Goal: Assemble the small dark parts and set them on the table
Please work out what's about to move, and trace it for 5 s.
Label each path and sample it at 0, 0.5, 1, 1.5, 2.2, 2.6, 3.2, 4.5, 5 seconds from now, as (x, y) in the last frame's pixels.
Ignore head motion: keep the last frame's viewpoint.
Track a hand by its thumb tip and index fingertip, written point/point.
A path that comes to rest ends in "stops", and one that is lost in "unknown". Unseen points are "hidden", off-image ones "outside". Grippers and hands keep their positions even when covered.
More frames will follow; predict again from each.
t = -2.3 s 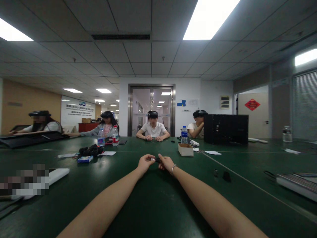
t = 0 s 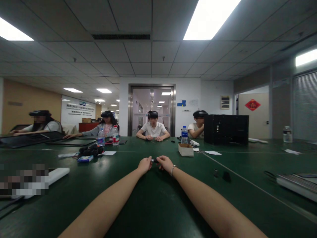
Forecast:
left hand: (151, 156)/(152, 163) (152, 157)/(154, 162) (153, 158)/(153, 161) (153, 157)/(152, 161) (153, 157)/(152, 159) (154, 161)/(153, 159) (155, 162)/(153, 160) (153, 160)/(152, 159) (152, 159)/(153, 159)

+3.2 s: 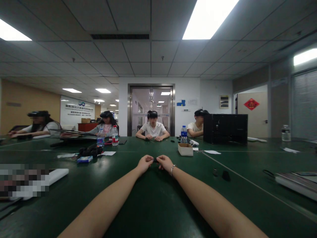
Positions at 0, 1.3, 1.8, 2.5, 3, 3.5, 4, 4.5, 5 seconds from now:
left hand: (155, 161)/(153, 160) (153, 160)/(152, 158) (152, 159)/(152, 158) (152, 158)/(153, 160) (153, 157)/(151, 163) stops

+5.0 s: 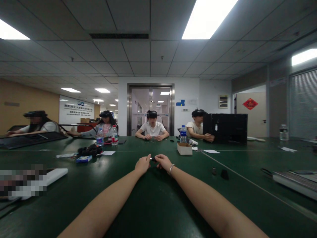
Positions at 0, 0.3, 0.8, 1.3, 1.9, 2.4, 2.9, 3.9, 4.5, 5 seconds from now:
left hand: (151, 155)/(150, 165) (151, 157)/(151, 157) (151, 155)/(151, 161) (151, 155)/(151, 163) (151, 156)/(151, 161) (150, 154)/(151, 163) (149, 153)/(150, 165) (148, 150)/(152, 156) unknown
right hand: (155, 157)/(155, 158) (157, 156)/(156, 157) (156, 157)/(156, 158) (155, 156)/(155, 158) (155, 157)/(155, 159) (154, 157)/(154, 158) (155, 161)/(155, 158) (150, 157)/(151, 157) (196, 163)/(197, 157) (207, 170)/(207, 168)

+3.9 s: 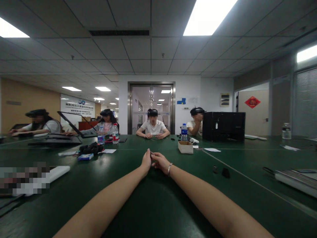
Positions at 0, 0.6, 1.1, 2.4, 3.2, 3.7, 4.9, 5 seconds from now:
small black plastic part with metal tip: (151, 157) hidden hidden (74, 173) hidden hidden (65, 176) (65, 176)
small black plastic part: (226, 173) (226, 173) hidden hidden hidden hidden (155, 159) (155, 159)
small metal cylinder piece: (215, 169) (215, 169) hidden hidden hidden hidden (148, 156) (148, 155)
right hand: (151, 156)/(152, 155) (197, 162)/(199, 156) (208, 168)/(208, 166) (210, 169)/(206, 167) (210, 169)/(207, 167) (189, 168)/(183, 167) (154, 164)/(154, 159) (154, 164)/(155, 160)

